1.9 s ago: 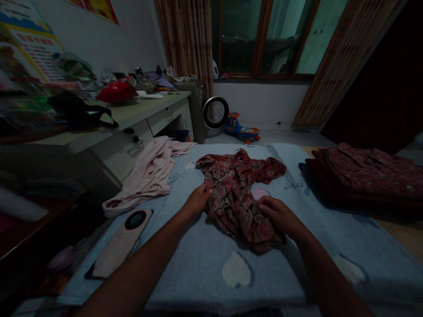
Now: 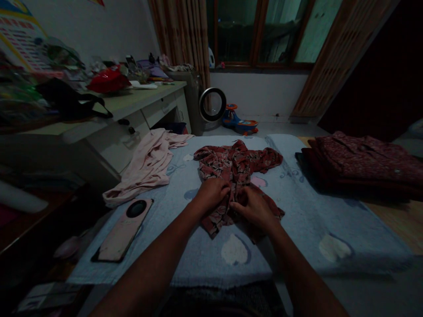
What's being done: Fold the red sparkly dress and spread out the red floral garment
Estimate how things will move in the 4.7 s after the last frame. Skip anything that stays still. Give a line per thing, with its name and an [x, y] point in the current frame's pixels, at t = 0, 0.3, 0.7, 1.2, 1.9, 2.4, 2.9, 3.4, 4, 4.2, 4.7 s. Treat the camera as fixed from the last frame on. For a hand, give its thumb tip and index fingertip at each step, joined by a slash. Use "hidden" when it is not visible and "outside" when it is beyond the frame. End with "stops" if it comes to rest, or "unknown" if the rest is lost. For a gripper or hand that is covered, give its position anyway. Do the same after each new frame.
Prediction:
left hand: [228, 190]/[230, 191] [228, 187]/[229, 187] [219, 179]/[221, 181] [222, 182]/[219, 171] [226, 184]/[223, 177] [232, 193]/[230, 182] [230, 192]/[230, 179] [230, 194]/[234, 184] [226, 187]/[226, 177] [224, 184]/[223, 176] [233, 193]/[232, 188]
right hand: [232, 204]/[239, 198] [236, 196]/[233, 195] [236, 199]/[235, 196] [238, 188]/[239, 186] [235, 197]/[228, 190] [238, 199]/[228, 188] unknown

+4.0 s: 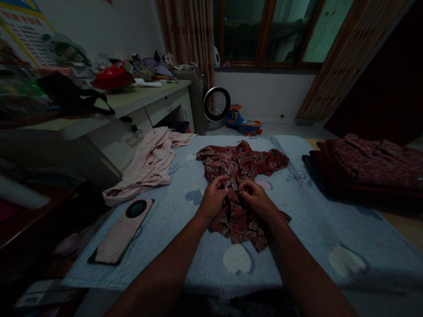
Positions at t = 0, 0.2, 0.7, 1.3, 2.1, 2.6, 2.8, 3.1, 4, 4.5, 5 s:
left hand: [229, 190]/[229, 179] [227, 186]/[226, 178] [237, 197]/[235, 191] [232, 202]/[234, 201] [228, 200]/[230, 201] [226, 199]/[228, 200] [230, 205]/[232, 204] [231, 209]/[235, 209] [216, 185]/[221, 180] [218, 180]/[221, 176] [215, 183]/[218, 179]
right hand: [240, 193]/[239, 192] [239, 193]/[239, 191] [240, 192]/[238, 191] [251, 183]/[245, 181] [252, 186]/[249, 185] [251, 184]/[249, 184] [251, 183]/[249, 183] [249, 184]/[249, 182] [245, 187]/[245, 185] [237, 194]/[236, 197] [238, 189]/[238, 190]

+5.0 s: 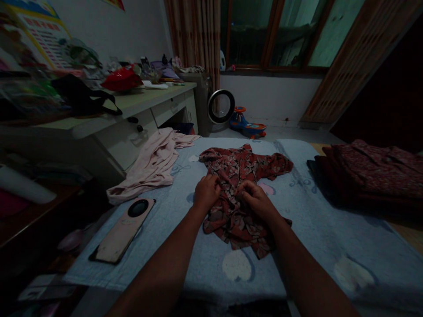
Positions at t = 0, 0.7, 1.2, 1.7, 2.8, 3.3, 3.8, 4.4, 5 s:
left hand: [216, 186]/[219, 182] [219, 182]/[226, 178] [220, 182]/[219, 187] [216, 180]/[213, 184] [235, 191]/[235, 189] [235, 192]/[237, 192] [235, 193]/[238, 193] stops
right hand: [240, 193]/[239, 194] [236, 199]/[236, 201] [243, 194]/[242, 193] [237, 204]/[237, 206] [241, 194]/[238, 192] [239, 194]/[234, 190] [239, 194]/[236, 191] [239, 195]/[236, 193] [239, 192]/[238, 193]

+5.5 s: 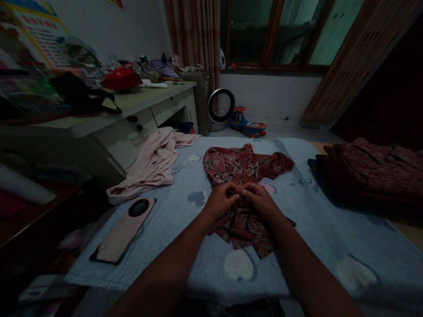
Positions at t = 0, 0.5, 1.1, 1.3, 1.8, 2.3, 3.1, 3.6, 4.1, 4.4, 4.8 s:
left hand: [238, 196]/[239, 193] [238, 198]/[239, 194] [237, 191]/[235, 187] [237, 193]/[235, 186] [241, 209]/[243, 205] [234, 202]/[242, 197] [217, 181]/[221, 180] [239, 172]/[240, 174] [257, 198]/[254, 194] [250, 186]/[251, 188] [245, 192]/[247, 194]
right hand: [240, 191]/[241, 193] [240, 192]/[241, 189] [244, 193]/[239, 186] [253, 187]/[248, 183] [253, 185]/[248, 183] [247, 190]/[241, 188] [253, 187]/[249, 187] [257, 182]/[254, 182] [260, 180]/[258, 180] [262, 181]/[258, 179] [262, 181]/[262, 180]

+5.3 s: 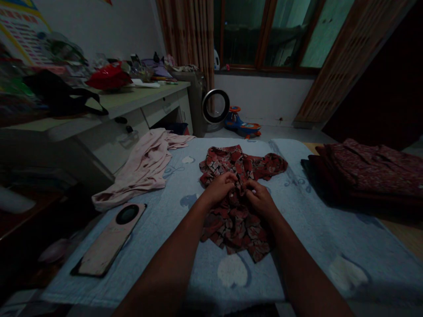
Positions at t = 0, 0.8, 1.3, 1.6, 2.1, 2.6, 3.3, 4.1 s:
left hand: [234, 184]/[238, 181] [230, 171]/[231, 170] [234, 180]/[234, 176] [233, 179]/[235, 177] [236, 180]/[235, 177] [241, 191]/[241, 189] [238, 201]/[240, 190] [240, 187]/[242, 187]
right hand: [247, 192]/[244, 192] [244, 197]/[240, 198] [249, 188]/[245, 187] [249, 188]/[245, 187] [259, 179]/[258, 178] [260, 179]/[260, 178] [249, 185]/[247, 185] [247, 187]/[242, 183]

